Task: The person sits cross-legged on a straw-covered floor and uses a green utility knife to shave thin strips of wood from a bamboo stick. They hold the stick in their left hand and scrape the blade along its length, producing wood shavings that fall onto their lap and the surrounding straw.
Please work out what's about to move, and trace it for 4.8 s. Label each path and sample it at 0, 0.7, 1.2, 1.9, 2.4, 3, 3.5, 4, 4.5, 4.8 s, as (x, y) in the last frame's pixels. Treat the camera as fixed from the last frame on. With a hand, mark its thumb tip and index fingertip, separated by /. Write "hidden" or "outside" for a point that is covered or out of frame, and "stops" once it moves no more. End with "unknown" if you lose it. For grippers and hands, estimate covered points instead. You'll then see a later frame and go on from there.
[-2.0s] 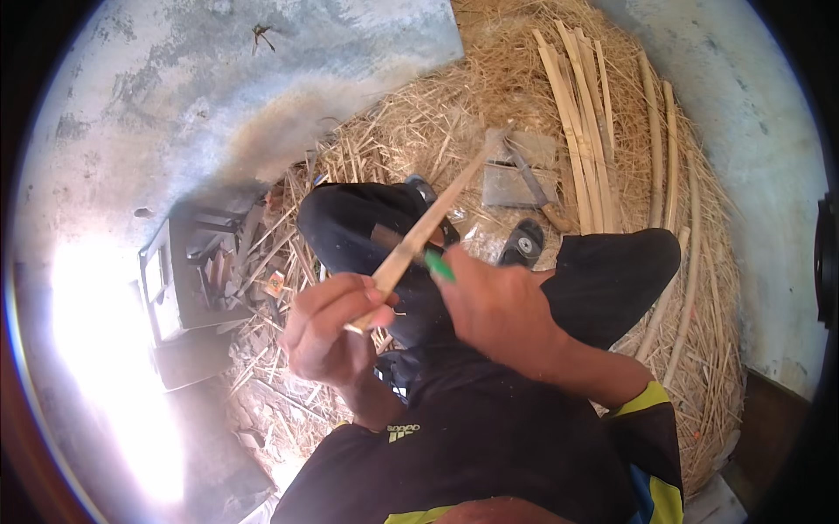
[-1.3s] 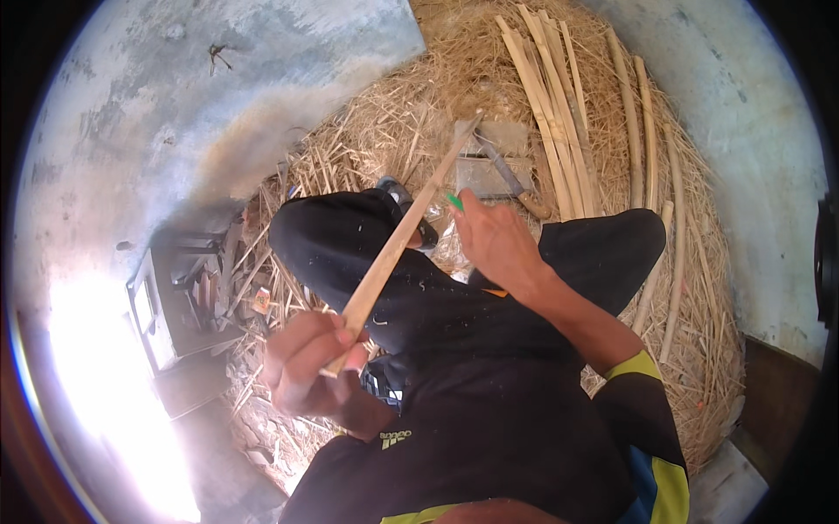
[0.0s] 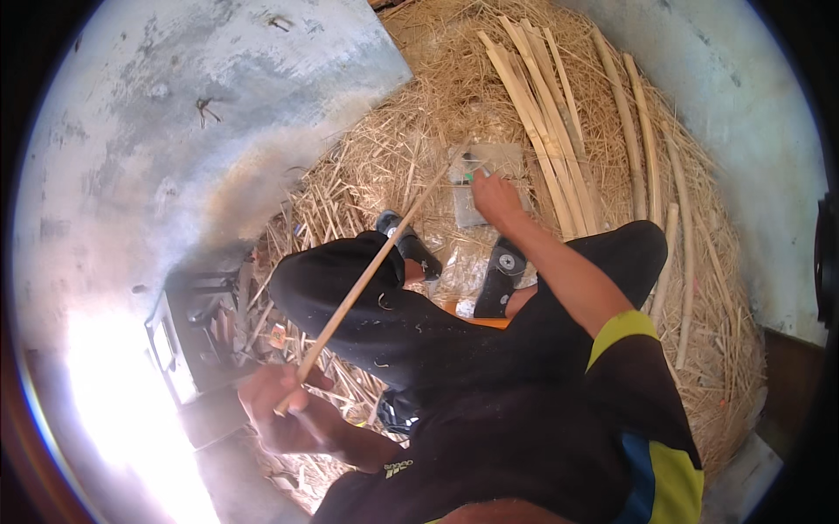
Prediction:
long flat bamboo strip: (367, 276) (343, 310) (347, 308) (339, 303) (346, 289) (346, 277) (340, 302) (344, 306) (341, 294) (341, 289)
green utility knife: (469, 176) (363, 340) (397, 285) (390, 259) (437, 207) (494, 202) (369, 315) (338, 340) (369, 292) (371, 285)
left hand: (294, 400)/(285, 371) (318, 366)/(297, 363) (318, 363)/(299, 362) (294, 363)/(284, 355) (292, 369)/(289, 355) (272, 362)/(274, 360) (306, 358)/(298, 365) (305, 358)/(297, 361) (300, 358)/(294, 360) (294, 347)/(286, 348)
right hand: (481, 187)/(484, 182) (375, 356)/(390, 347) (397, 301)/(416, 297) (398, 272)/(414, 261) (443, 222)/(455, 223) (495, 211)/(500, 210) (382, 331)/(397, 322) (359, 348)/(376, 341) (382, 309)/(404, 303) (387, 300)/(408, 295)

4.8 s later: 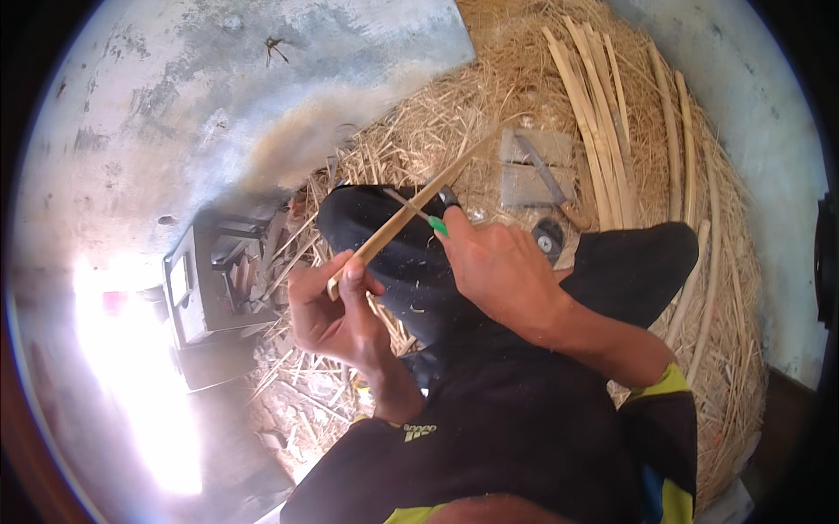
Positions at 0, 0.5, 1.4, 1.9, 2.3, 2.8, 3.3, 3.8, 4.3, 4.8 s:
long flat bamboo strip: (414, 206) (421, 223) (431, 215) (423, 217) (439, 206) (451, 213) (444, 217) (435, 216) (437, 222) (452, 238)
green utility knife: (433, 221) (477, 201) (483, 181) (465, 173) (524, 199) (450, 224) (435, 233) (493, 199) (446, 208) (502, 173)
left hand: (351, 257)/(340, 258) (378, 274)/(357, 275) (377, 287)/(354, 279) (354, 291)/(335, 283) (342, 281)/(333, 284) (367, 263)/(367, 286) (343, 274)/(348, 298) (329, 275)/(328, 289) (323, 299)/(331, 320) (351, 325)/(350, 329)
right hand: (445, 239)/(466, 238) (478, 219)/(492, 220) (485, 201)/(491, 192) (478, 186)/(484, 178) (522, 207)/(527, 208) (460, 244)/(477, 244) (445, 251)/(462, 245) (499, 217)/(508, 213) (458, 228)/(469, 215) (513, 189)/(514, 180)

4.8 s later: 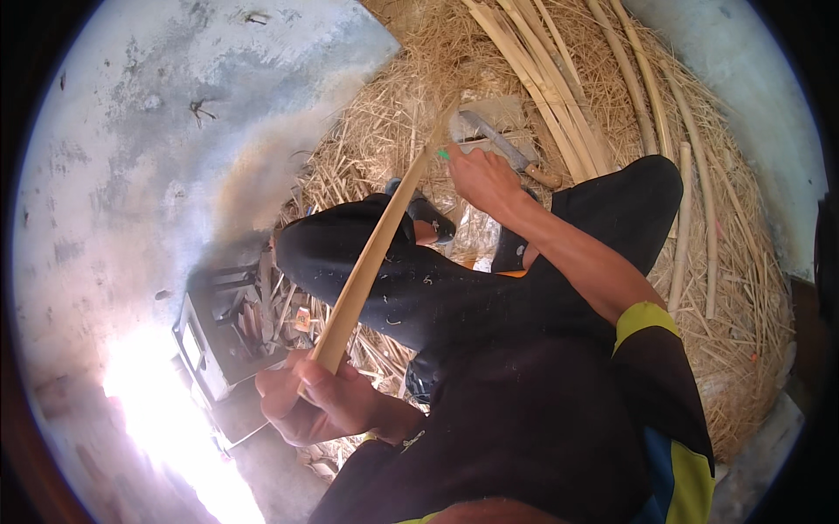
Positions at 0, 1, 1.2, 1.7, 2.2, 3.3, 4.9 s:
long flat bamboo strip: (372, 255) (370, 277) (366, 293) (364, 279) (367, 288) (339, 307) (342, 296)
green utility knife: (443, 153) (411, 242) (397, 263) (408, 229) (434, 193) (484, 162) (403, 217)
left hand: (293, 370)/(303, 368) outside/(257, 482) outside/(282, 496) (240, 521)/(281, 486) outside/(289, 493) (236, 493)/(278, 471) (230, 499)/(274, 481)
right hand: (458, 166)/(458, 156) (423, 254)/(437, 248) (412, 268)/(428, 259) (421, 254)/(440, 243) (443, 202)/(449, 191) (484, 173)/(490, 169) (419, 236)/(427, 221)

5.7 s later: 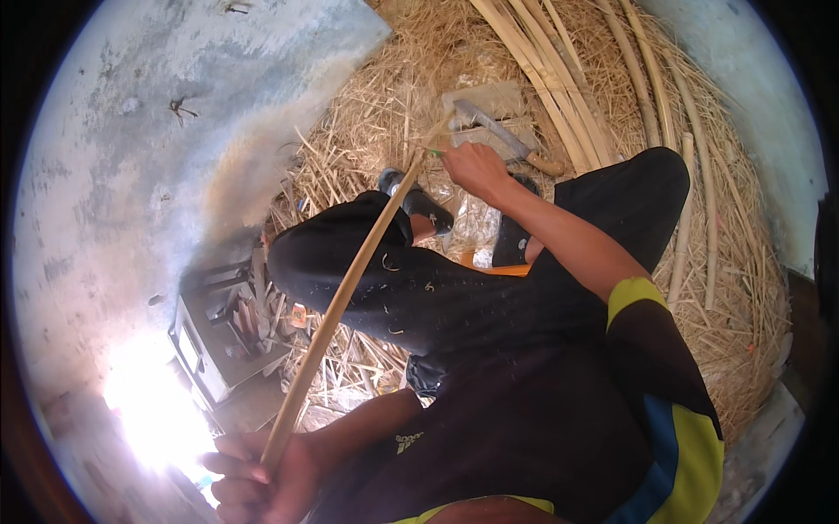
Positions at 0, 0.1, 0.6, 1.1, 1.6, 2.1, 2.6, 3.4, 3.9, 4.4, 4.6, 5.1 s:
long flat bamboo strip: (349, 283) (347, 276) (353, 261) (346, 254) (337, 323) (345, 331) (347, 326) (336, 332) (344, 317) (337, 330) (324, 346) (323, 350)
green utility knife: (434, 153) (444, 136) (492, 118) (516, 139) (367, 328) (419, 242) (396, 277) (391, 241) (458, 166) (490, 153) (393, 264) (369, 303)
left hand: (228, 508)/(232, 490) (229, 490)/(213, 496) (212, 486)/(209, 483) (183, 485)/(224, 480) outside/(293, 514) outside/(294, 508) outside/(296, 512) outside/(291, 495) outside/(287, 496) outside/(290, 498) outside/(281, 496) (235, 520)/(275, 486)
right hand: (450, 158)/(452, 152) (460, 143)/(454, 139) (502, 123)/(503, 124) (525, 149)/(529, 152) (387, 345)/(400, 328) (435, 256)/(451, 248) (406, 291)/(414, 268) (416, 253)/(425, 244) (466, 177)/(475, 172) (496, 167)/(500, 153) (412, 292)/(400, 270) (394, 317)/(412, 308)

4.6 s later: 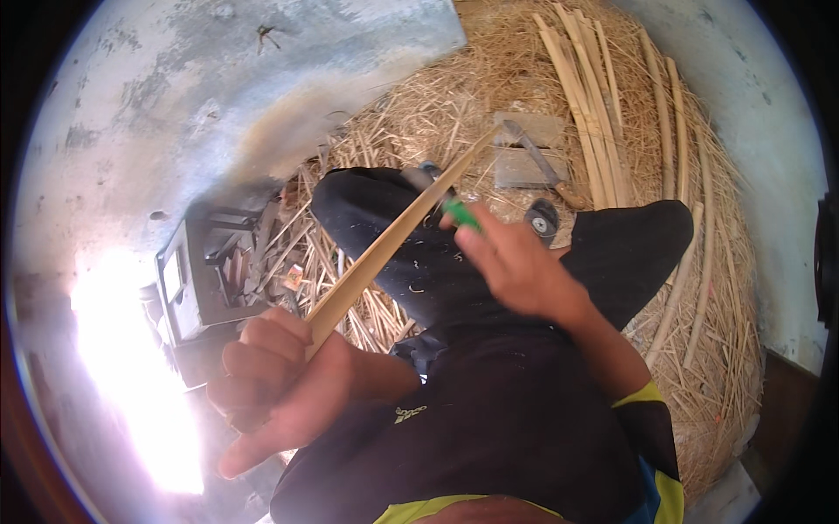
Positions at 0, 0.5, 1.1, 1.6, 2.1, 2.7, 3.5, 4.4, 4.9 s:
long flat bamboo strip: (392, 237) (396, 236) (402, 230) (411, 221) (408, 224) (408, 223) (420, 224) (414, 223) (407, 212)
green utility knife: (454, 207) (416, 239) (447, 197) (456, 193) (467, 176) (557, 165) (436, 229) (473, 168) (482, 145)
left hand: (222, 467)/(271, 401) (203, 414)/(270, 385) (214, 415)/(274, 397) (217, 423)/(276, 400) (220, 427)/(279, 402) (224, 430)/(277, 402) (236, 448)/(303, 408) (237, 442)/(287, 411) (217, 422)/(254, 393)
right hand: (466, 232)/(454, 217) (436, 258)/(454, 255) (459, 215)/(472, 208) (468, 209)/(480, 203) (482, 188)/(490, 182) (555, 171)/(564, 175) (446, 241)/(467, 236) (483, 180)/(492, 174) (495, 154)/(500, 152)

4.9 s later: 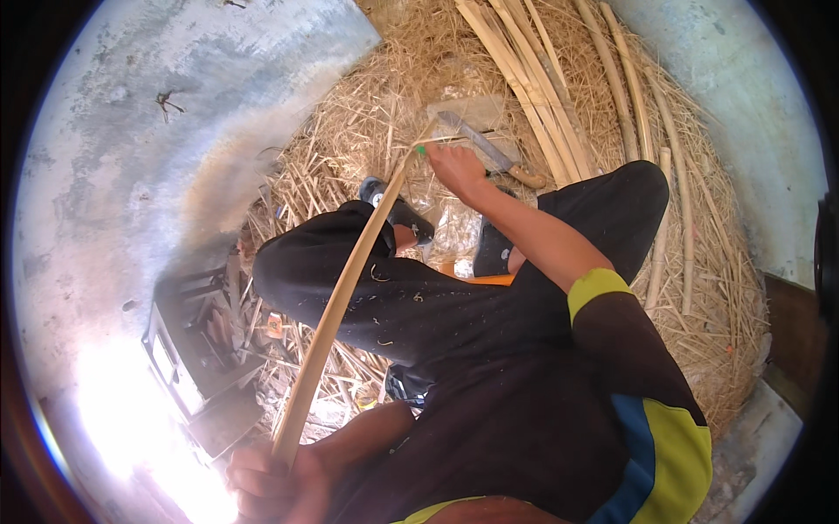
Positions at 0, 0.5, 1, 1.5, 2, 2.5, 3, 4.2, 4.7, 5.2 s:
long flat bamboo strip: (345, 287) (343, 281) (316, 342) (318, 364) (316, 362) (323, 372) (333, 387) (369, 341) (356, 341) (367, 350)
green utility knife: (421, 149) (446, 154) (370, 279) (384, 263) (384, 253) (472, 156) (401, 297) (428, 236) (478, 187) (425, 213)
left hand: outside/(265, 510) outside/(266, 516) outside/(272, 508) outside/(282, 507) outside/(287, 509) outside/(300, 515) outside/(315, 522) outside/(318, 512) outside/(316, 519) outside
right hand: (437, 156)/(442, 152) (450, 169)/(457, 162) (388, 300)/(404, 285) (401, 275)/(415, 264) (404, 258)/(414, 240) (474, 172)/(487, 166) (423, 315)/(435, 303) (436, 253)/(452, 245) (486, 201)/(493, 196) (435, 228)/(445, 215)

